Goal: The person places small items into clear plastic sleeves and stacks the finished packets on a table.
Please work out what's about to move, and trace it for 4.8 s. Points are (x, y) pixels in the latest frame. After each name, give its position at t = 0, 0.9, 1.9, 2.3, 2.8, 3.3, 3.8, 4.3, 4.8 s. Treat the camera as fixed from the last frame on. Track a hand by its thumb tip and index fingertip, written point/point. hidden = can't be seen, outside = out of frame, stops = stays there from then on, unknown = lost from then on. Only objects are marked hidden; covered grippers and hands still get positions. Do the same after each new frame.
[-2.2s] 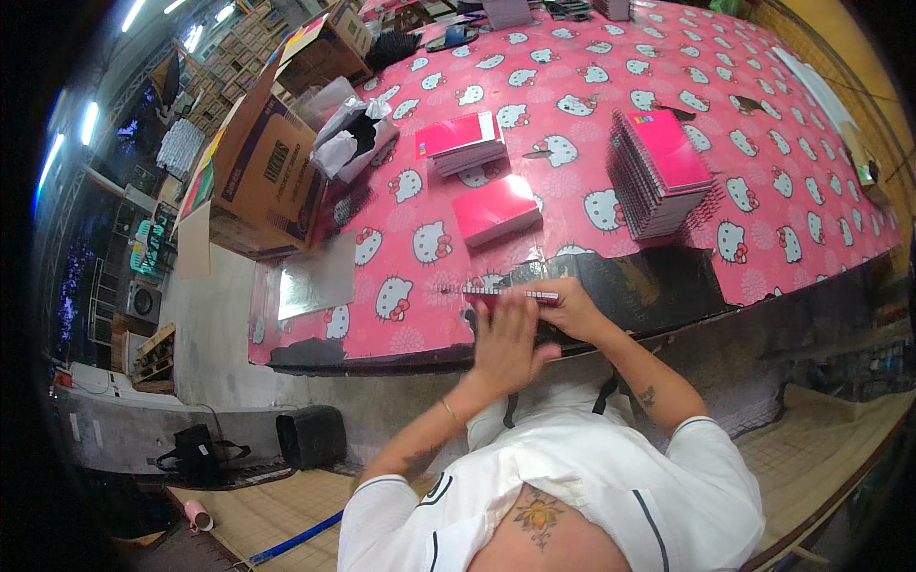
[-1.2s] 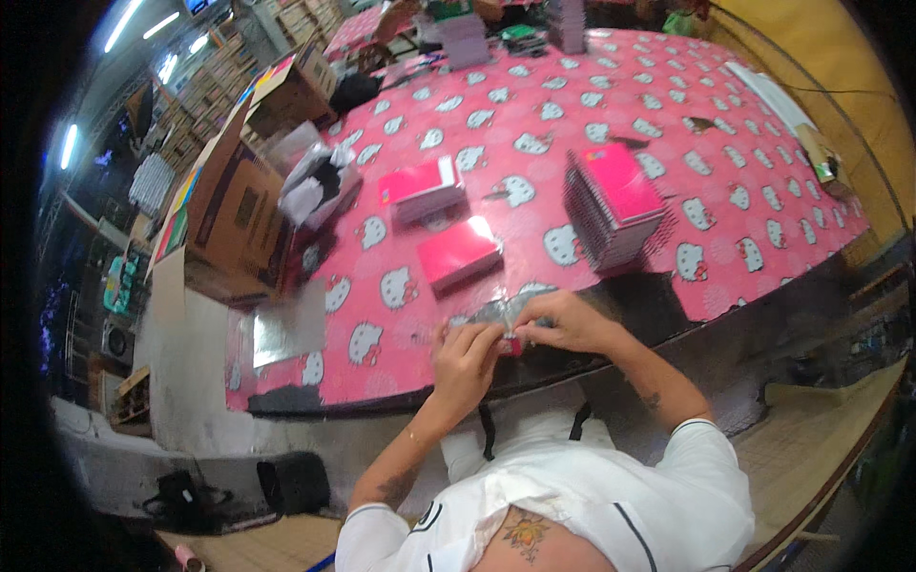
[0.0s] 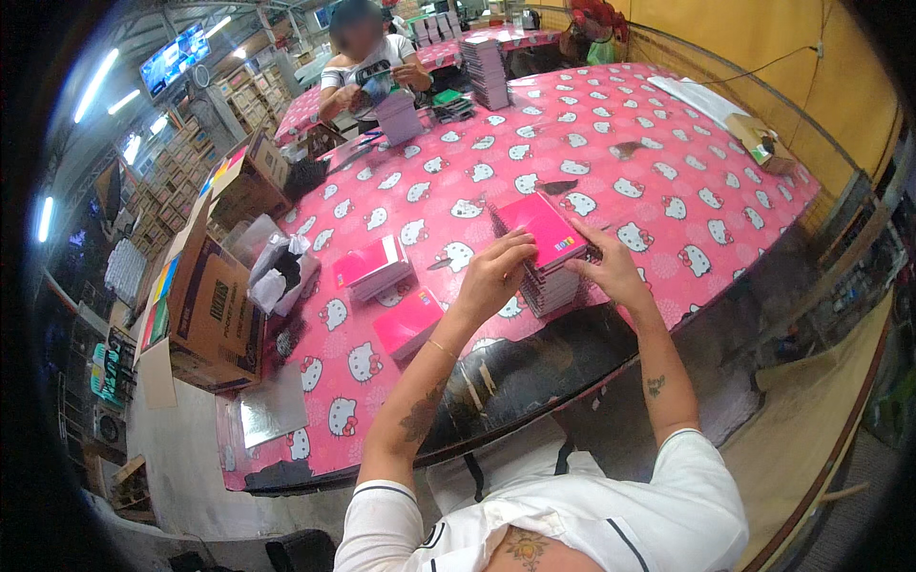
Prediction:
pink notebook: (406, 322) (458, 352) (459, 384) (459, 384) (459, 382) (458, 384) (460, 373) (458, 385) (459, 394)
left hand: (518, 260)/(536, 247) (423, 362)/(426, 343) (404, 410)/(395, 391) (409, 406)/(405, 393) (409, 400)/(404, 386) (422, 397)/(416, 381) (460, 407)/(427, 376) (456, 401)/(409, 368) (446, 400)/(435, 393)
right hand: (567, 265)/(577, 219) (473, 358)/(471, 327) (470, 387)/(462, 378) (469, 386)/(460, 376) (469, 386)/(460, 376) (468, 387)/(459, 378) (466, 379)/(460, 368) (462, 394)/(452, 380) (466, 402)/(451, 391)

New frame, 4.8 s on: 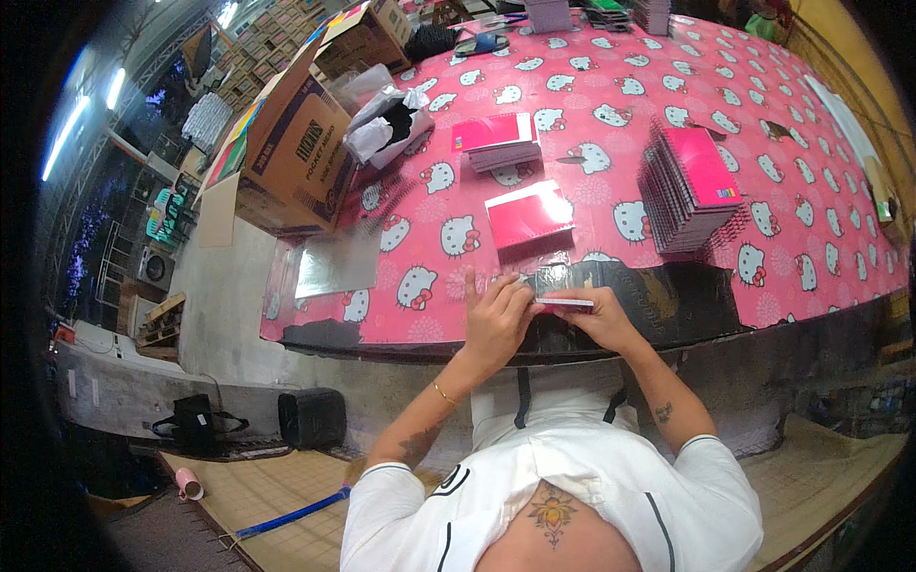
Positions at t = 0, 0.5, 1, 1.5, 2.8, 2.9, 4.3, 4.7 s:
pink notebook: (551, 303) (547, 302) (547, 302) (546, 298) (677, 219) (687, 205) (702, 163) (702, 163)
pink notebook: (528, 214) (528, 214) (528, 214) (528, 214) (528, 214) (528, 214) (550, 293) (583, 279)
spiral binding coil: (487, 283) (497, 287) (520, 290) (527, 289) (708, 196) (717, 175) hidden hidden
left hand: (539, 305)/(529, 294) (561, 332)/(528, 280) (574, 339)/(547, 284) (580, 332)/(557, 278) (672, 183)/(679, 147) (678, 166)/(687, 131) (416, 192)/(402, 179) (488, 257)/(493, 243)
right hand: (556, 314)/(546, 297) (556, 316)/(547, 297) (553, 322)/(544, 301) (559, 320)/(549, 302) (687, 234)/(700, 170) (702, 216)/(712, 154) (567, 301)/(566, 286) (598, 290)/(599, 275)

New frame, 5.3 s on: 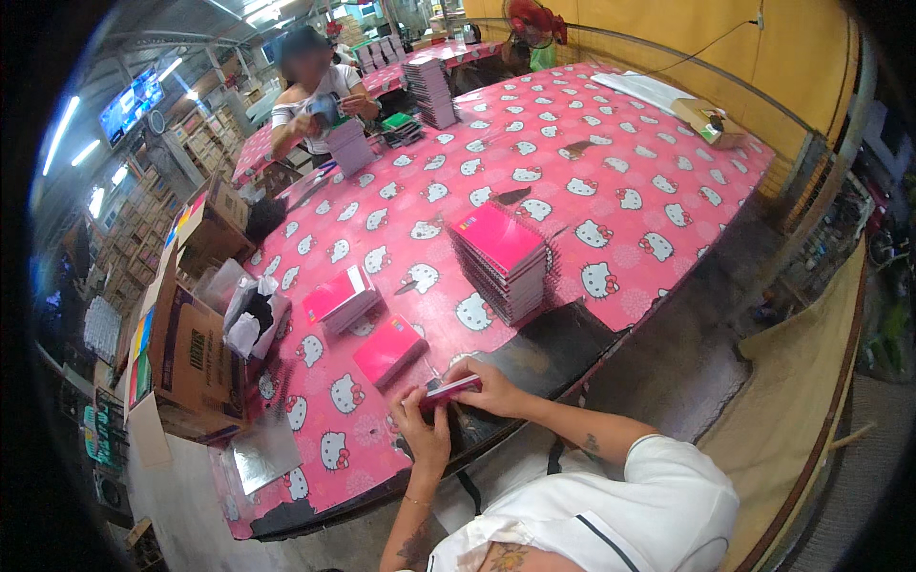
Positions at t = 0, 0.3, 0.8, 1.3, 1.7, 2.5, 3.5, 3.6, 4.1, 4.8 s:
pink notebook: (449, 392) (441, 402) (436, 403) (435, 403) (436, 406) (435, 417) (441, 410) stops
spiral binding coil: hidden hidden (292, 384) (376, 426) (386, 431) (382, 416) (393, 417) (395, 412) (396, 414) (407, 411)
left hand: (440, 404)/(420, 388) (283, 396)/(276, 391) (289, 403)/(282, 396) (397, 426)/(395, 416) (398, 424)/(388, 415) (421, 423)/(411, 412) (459, 419)/(407, 393) (461, 415)/(409, 385) (454, 414)/(423, 388) (463, 404)/(411, 372)
right hand: (452, 397)/(453, 373) (456, 399)/(447, 382) (456, 403)/(445, 394) (456, 401)/(447, 393) (457, 403)/(448, 395) (462, 405)/(453, 397) (452, 405)/(443, 393) (451, 404)/(441, 391) (456, 407)/(442, 399) (457, 414)/(435, 400)

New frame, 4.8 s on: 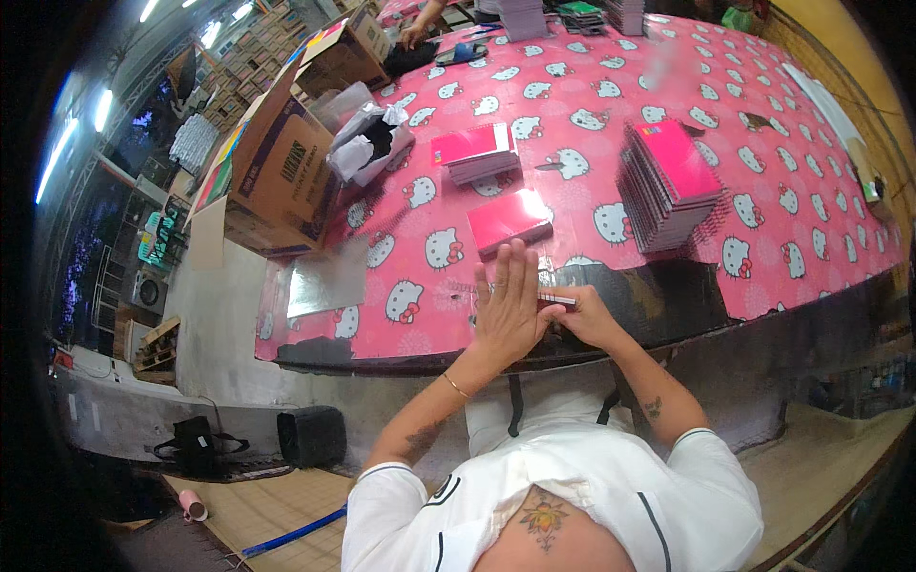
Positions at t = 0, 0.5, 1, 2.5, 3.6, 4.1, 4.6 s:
pink notebook: (541, 299) (542, 299) (560, 304) (677, 155) stops
pink notebook: (510, 219) (510, 219) (510, 219) (503, 221) (546, 295) stops
spiral binding coil: (501, 292) (526, 291) (549, 292) hidden hidden hidden hidden
spiral binding coil: hidden hidden hidden hidden (387, 224) (465, 290) (468, 299)
left hand: (559, 309)/(524, 253) (556, 312)/(542, 271) (555, 300)/(555, 289) (509, 256)/(510, 234) (411, 223)/(404, 220) (477, 288)/(476, 278) (492, 303)/(485, 293)
right hand: (548, 316)/(533, 292) (543, 315)/(537, 292) (582, 304)/(579, 293) (705, 237)/(722, 211) (558, 301)/(553, 285) (554, 305)/(545, 287) (556, 301)/(545, 286)

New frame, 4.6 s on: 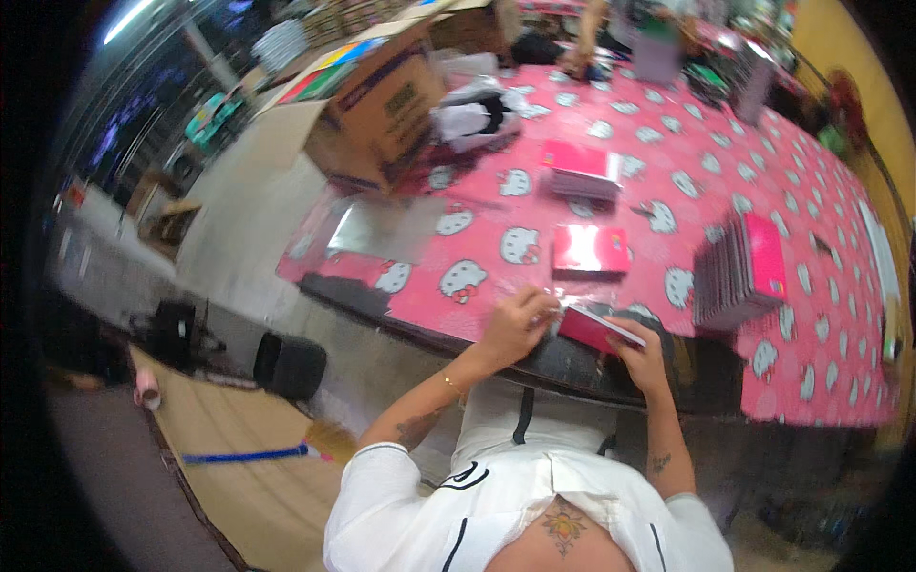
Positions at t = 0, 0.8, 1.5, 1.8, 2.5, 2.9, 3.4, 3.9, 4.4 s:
pink notebook: (598, 330) (602, 340) (608, 330) (608, 340) (575, 348) (590, 346) (592, 336) (598, 335) (591, 338)
spiral binding coil: (535, 303) (554, 312) (544, 310) (554, 305) (539, 313) (547, 317) (541, 301) (546, 307) (540, 308)
left hand: (557, 316)/(554, 305) (581, 329)/(582, 311) (588, 361)/(586, 307) (593, 357)/(583, 301) (681, 553)/(719, 550) (693, 559)/(725, 557) (563, 334)/(564, 311) (584, 321)/(574, 265) (582, 362)/(580, 314)
right hand: (610, 339)/(606, 321) (620, 341)/(618, 325) (615, 337)/(617, 315) (611, 338)/(615, 316) (584, 353)/(583, 335) (585, 354)/(582, 333) (589, 345)/(587, 326) stops

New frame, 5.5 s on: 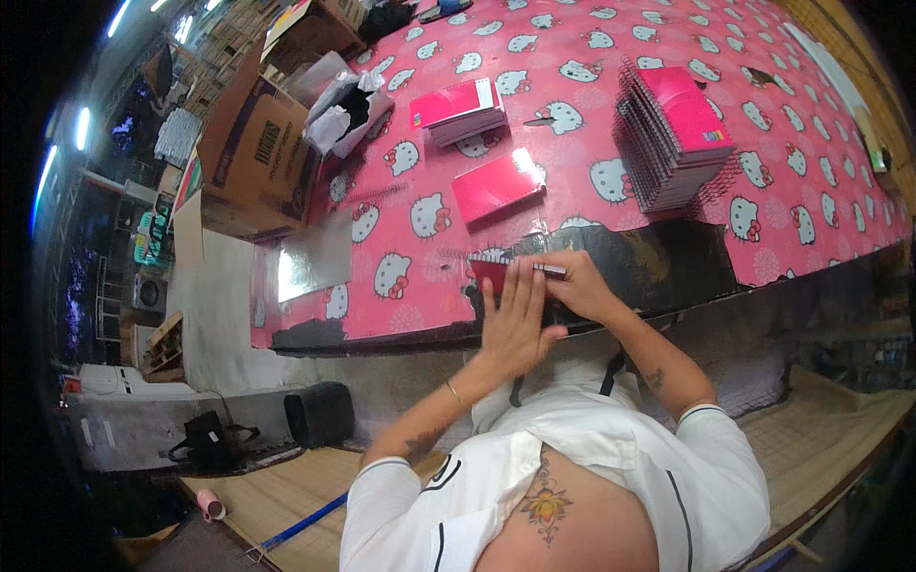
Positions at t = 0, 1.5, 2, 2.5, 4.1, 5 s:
pink notebook: (515, 272) (542, 287) (547, 283) (561, 289) (686, 103) (686, 103)
pink notebook: (498, 184) (498, 184) (498, 184) (498, 184) (495, 183) (549, 256)
spiral binding coil: (490, 259) (531, 271) (539, 270) (552, 271) hidden hidden
left hand: (565, 327)/(536, 268) (552, 280)/(553, 261) (550, 283)/(552, 267) (557, 287)/(563, 268) (494, 219)/(500, 198) (386, 194)/(382, 181)
right hand: (535, 287)/(524, 266) (564, 288)/(566, 272) (581, 281)/(577, 270) (580, 285)/(585, 272) (714, 462)/(686, 482) (568, 264)/(567, 236)

